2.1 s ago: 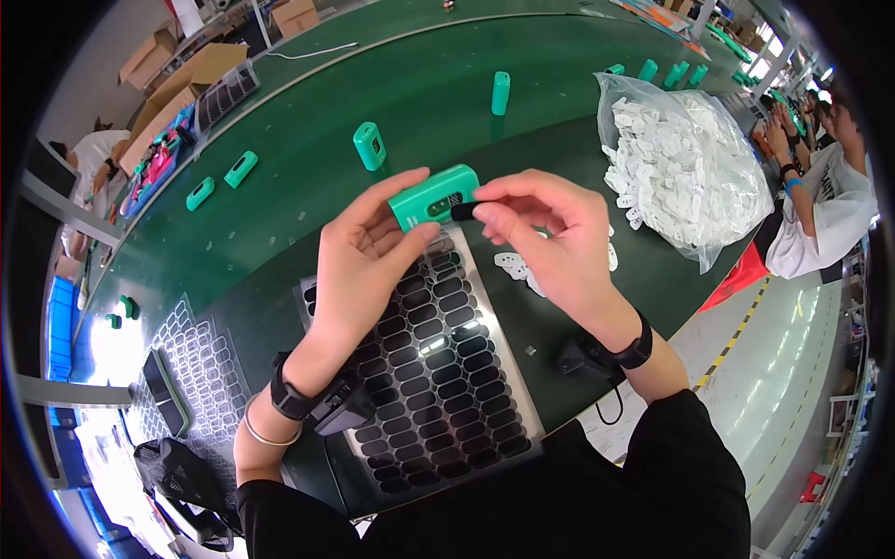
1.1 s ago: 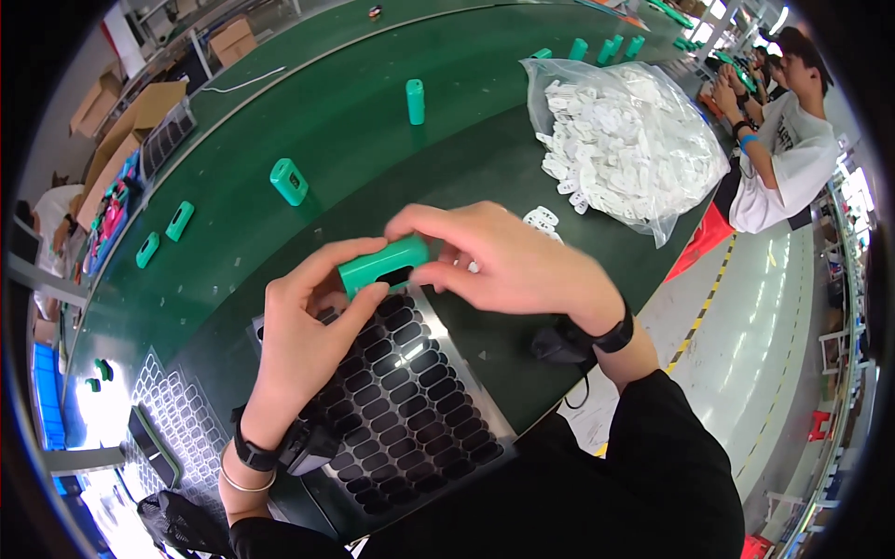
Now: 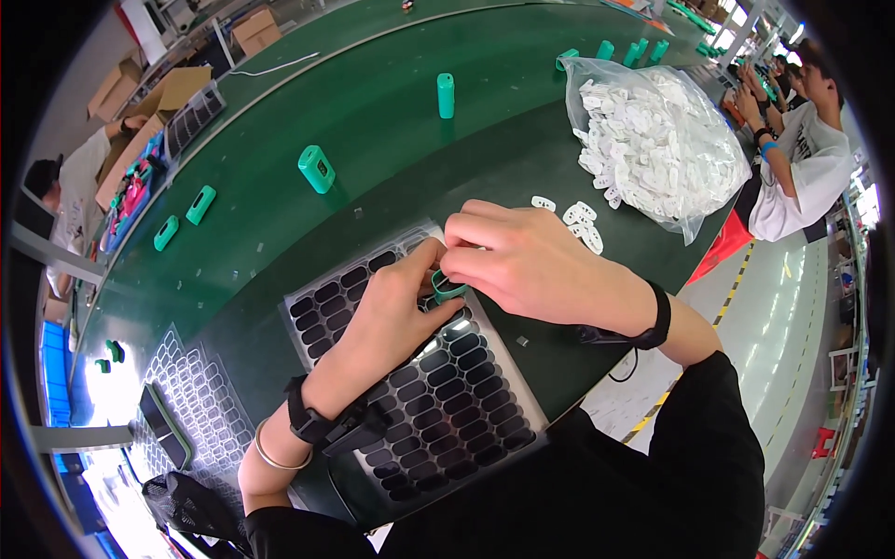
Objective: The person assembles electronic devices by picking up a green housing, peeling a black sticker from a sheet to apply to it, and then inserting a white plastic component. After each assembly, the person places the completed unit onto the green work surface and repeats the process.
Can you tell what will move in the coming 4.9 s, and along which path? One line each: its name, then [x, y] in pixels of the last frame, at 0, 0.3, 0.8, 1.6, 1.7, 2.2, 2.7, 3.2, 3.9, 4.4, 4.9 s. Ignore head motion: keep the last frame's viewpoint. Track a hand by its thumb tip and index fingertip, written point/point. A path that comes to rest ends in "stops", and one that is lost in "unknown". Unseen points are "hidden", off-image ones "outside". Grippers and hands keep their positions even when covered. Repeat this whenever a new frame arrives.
green plastic housing: [445, 284] [443, 288] [460, 277] [303, 118] [221, 141] [244, 160] [244, 133] stops
green plastic housing: [316, 169] [316, 169] [316, 169] [316, 169] [316, 169] [316, 169] [316, 193] [306, 151] [418, 121] [451, 183] [453, 187]
black oval sticker: hidden hidden hidden hidden hidden hidden hidden hidden [457, 190] [455, 207] [458, 208]
left hand: [456, 304]/[447, 267] [459, 306]/[447, 267] [457, 296]/[449, 248] [279, 168]/[260, 130] [219, 158]/[205, 147] [230, 166]/[217, 162] [323, 227]/[324, 184] [279, 142]/[292, 144] [384, 181]/[379, 134] [446, 224]/[443, 174] [443, 233]/[446, 183]
right hand: [471, 275]/[471, 272] [503, 284]/[478, 285] [502, 281]/[469, 280] [434, 292]/[427, 277] [413, 342]/[404, 311] [422, 326]/[417, 288] [430, 301]/[435, 260] [429, 286]/[440, 259] [471, 198]/[475, 185] [471, 208]/[470, 198] [472, 206]/[470, 195]

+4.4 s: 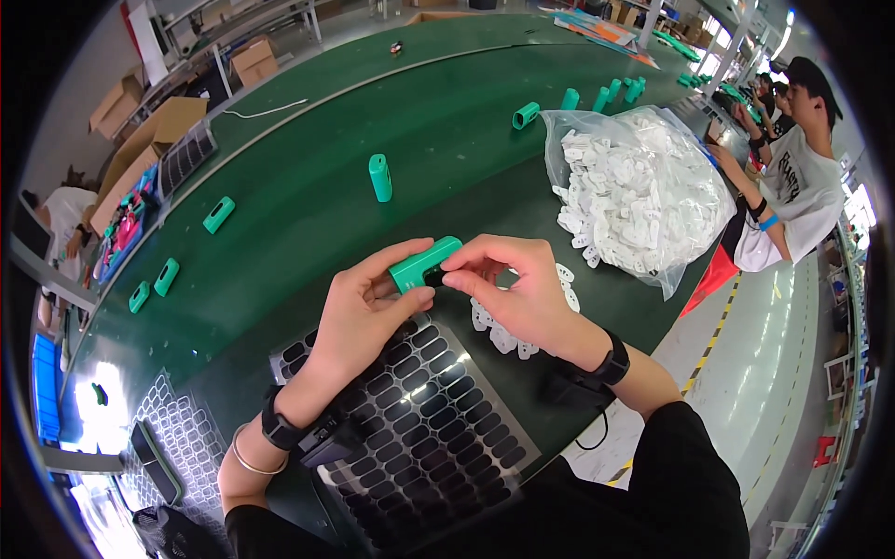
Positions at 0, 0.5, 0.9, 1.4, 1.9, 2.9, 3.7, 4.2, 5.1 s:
green plastic housing: [427, 266] [428, 270] [439, 283] [430, 295] [443, 307] [471, 304] [461, 316] [247, 195] [257, 210]
green plastic housing: [380, 177] [380, 177] [380, 177] [380, 177] [380, 177] [380, 177] [380, 177] [380, 177] [339, 204]
black oval sticker: [435, 277] [438, 278] [440, 295] hidden hidden hidden hidden hidden hidden
white plastic insert: hidden hidden hidden hidden [465, 248] [429, 312] [401, 309] hidden hidden
left hand: [426, 293]/[425, 241] [424, 300]/[427, 250] [429, 304]/[435, 263] [394, 307]/[400, 271] [438, 325]/[432, 291] [431, 330]/[419, 303] [407, 324]/[400, 292] [248, 202]/[238, 188] [346, 212]/[318, 167]
right hand: [451, 277]/[450, 267] [451, 276]/[450, 265] [449, 294]/[442, 264] [515, 269]/[509, 259] [482, 253]/[485, 248] [470, 318]/[451, 309] [449, 315]/[417, 305] [435, 350]/[434, 324] [439, 339]/[444, 329]

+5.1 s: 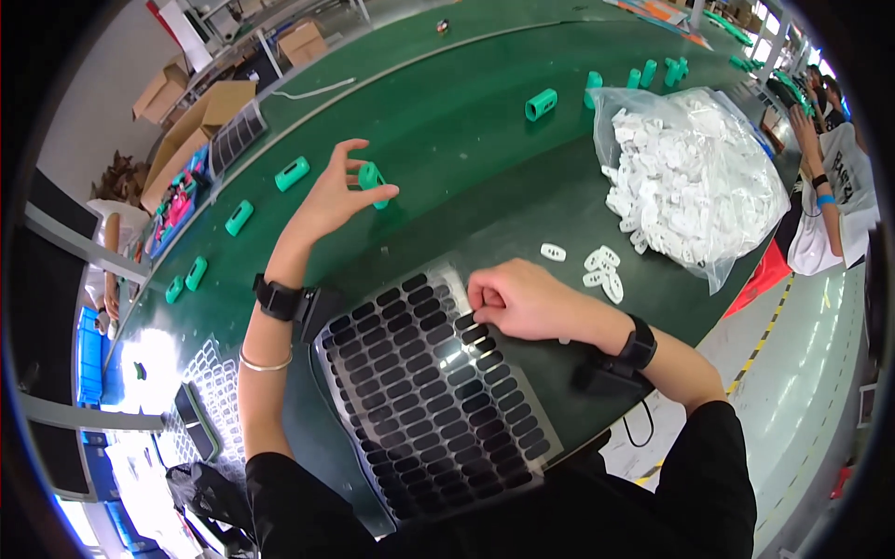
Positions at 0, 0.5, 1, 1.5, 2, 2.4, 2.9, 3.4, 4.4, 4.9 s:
green plastic housing: [373, 184] [366, 192] [460, 232] [466, 232] [475, 236] [482, 256] [480, 275] [474, 285] [480, 292] [456, 254]
black oval sticker: [466, 320] [469, 324] [484, 235] [480, 236] [482, 245] [485, 263] [479, 289] hidden hidden [458, 266]
white plastic insert: [552, 252] [552, 252] [552, 252] [552, 252] [552, 252] [552, 252] [526, 222] [477, 274] [481, 294] hidden
left hand: [392, 189]/[365, 146] [356, 161]/[364, 141] [460, 241]/[456, 197] [473, 248]/[465, 211] [470, 252]/[463, 217] [466, 261]/[477, 231] [475, 297]/[490, 254] [475, 303]/[483, 266] [476, 309]/[481, 275] [463, 278]/[477, 223]
right hand: [480, 317]/[485, 308] [490, 323]/[500, 316] [509, 231]/[507, 219] [502, 236]/[507, 228] [495, 240]/[491, 229] [554, 223]/[548, 210] [539, 231]/[526, 224] [499, 274]/[499, 270] [538, 302]/[498, 303] [517, 270]/[489, 247]

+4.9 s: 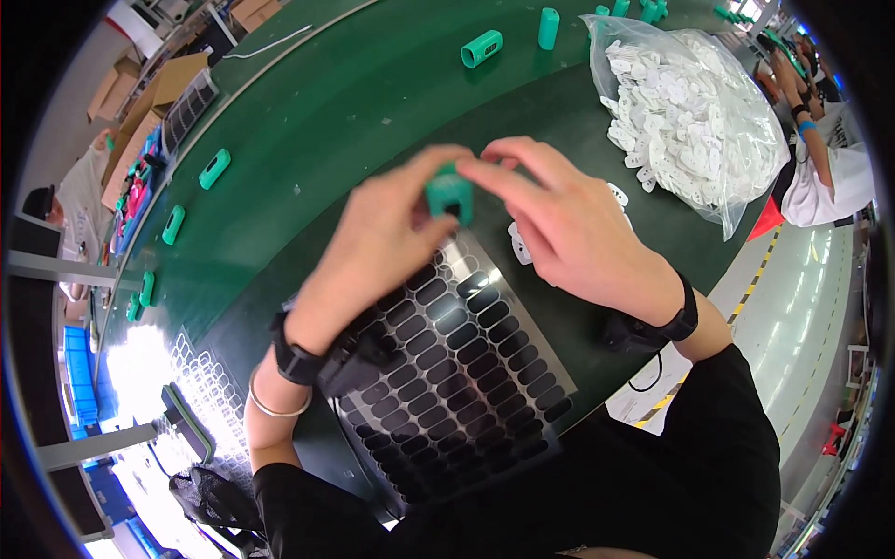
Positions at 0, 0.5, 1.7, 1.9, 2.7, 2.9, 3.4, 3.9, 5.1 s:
green plastic housing: [449, 196] [233, 149] stops
green plastic housing: [481, 49] [481, 49] [478, 40] [536, 76] [473, 204] [470, 202] [422, 263] [448, 246] [462, 255]
black oval sticker: [452, 211] [235, 146] stops
black oval sticker: hidden [478, 304] [477, 158] [517, 153] [468, 224] [467, 219] [425, 280] hidden hidden
white plastic insert: hidden hidden hidden hidden hidden hidden hidden [524, 176] [478, 243]
left hand: [452, 225]/[464, 160] [239, 141]/[227, 142] [453, 64]/[458, 43] [462, 131]/[459, 83] [462, 231]/[463, 183] [453, 227]/[455, 181] [403, 289]/[409, 245] [441, 263]/[449, 224] [475, 279]/[476, 232]
right hand: [516, 212]/[483, 186] [493, 309]/[493, 286] [497, 174]/[500, 148] [539, 167]/[535, 142] [489, 223]/[480, 164] [482, 228]/[472, 191] [577, 266]/[566, 217] [546, 167]/[531, 160] [501, 250]/[518, 250]

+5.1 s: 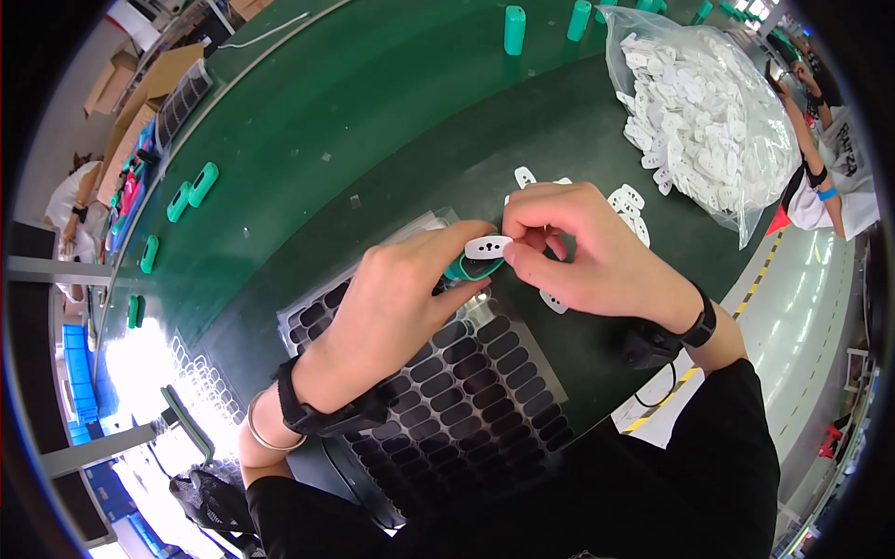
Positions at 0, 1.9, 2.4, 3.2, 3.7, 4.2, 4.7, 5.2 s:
green plastic housing: [473, 266] [466, 300] [187, 242] [207, 156] [216, 128] [226, 144] [166, 219] [166, 219]
green plastic housing: [515, 29] [515, 29] [515, 29] [515, 29] [515, 29] [515, 29] [495, 39] [255, 236]
black oval sticker: hidden hidden hidden [502, 336] [495, 272] [518, 240] [502, 228] [503, 231]
white plastic insert: [488, 247] hidden hidden [273, 135] hidden hidden hidden hidden
left hand: [483, 285]/[486, 235] [476, 319]/[475, 269] [323, 151]/[312, 123] [288, 142]/[273, 116] [274, 119]/[257, 101] [263, 126]/[229, 126] [513, 63]/[490, 35] [334, 214]/[315, 151]
right hand: [512, 255]/[531, 256] [530, 312]/[482, 307] [526, 345]/[508, 316] [514, 335]/[521, 318] [515, 273]/[521, 265] [529, 250]/[536, 241] [512, 237]/[523, 230] [521, 229]/[511, 214]

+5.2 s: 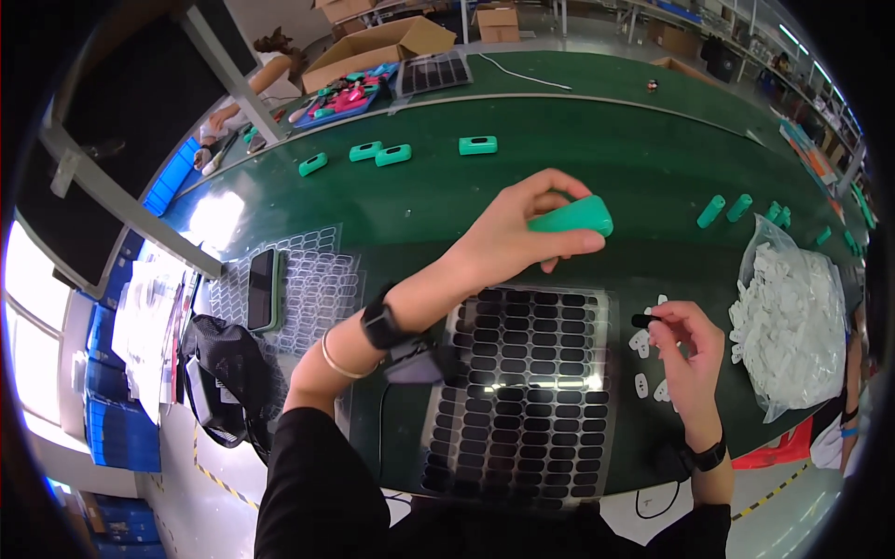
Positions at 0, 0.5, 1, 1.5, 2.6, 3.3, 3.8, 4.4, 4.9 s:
green plastic housing: [572, 221] [535, 221] [577, 262] [577, 271] [566, 289] [568, 284] [572, 284] [564, 295] [562, 304]
black oval sticker: [645, 321] [669, 273] [585, 276] [580, 281] [576, 304] [571, 297] [571, 288] [570, 301] hidden
left hand: [600, 245]/[592, 204] [524, 156]/[568, 193] [570, 297]/[584, 235] [570, 293]/[582, 241] [587, 343]/[589, 268] [584, 327]/[584, 260] [566, 308]/[578, 246] [570, 335]/[591, 289] [565, 338]/[587, 298]
right hand: [654, 327]/[655, 314] [687, 288]/[695, 266] [605, 284]/[606, 269] [599, 283]/[612, 239] [623, 307]/[574, 252] [611, 295]/[572, 255] [609, 276]/[576, 265] [606, 295]/[571, 271] [598, 302]/[569, 270]

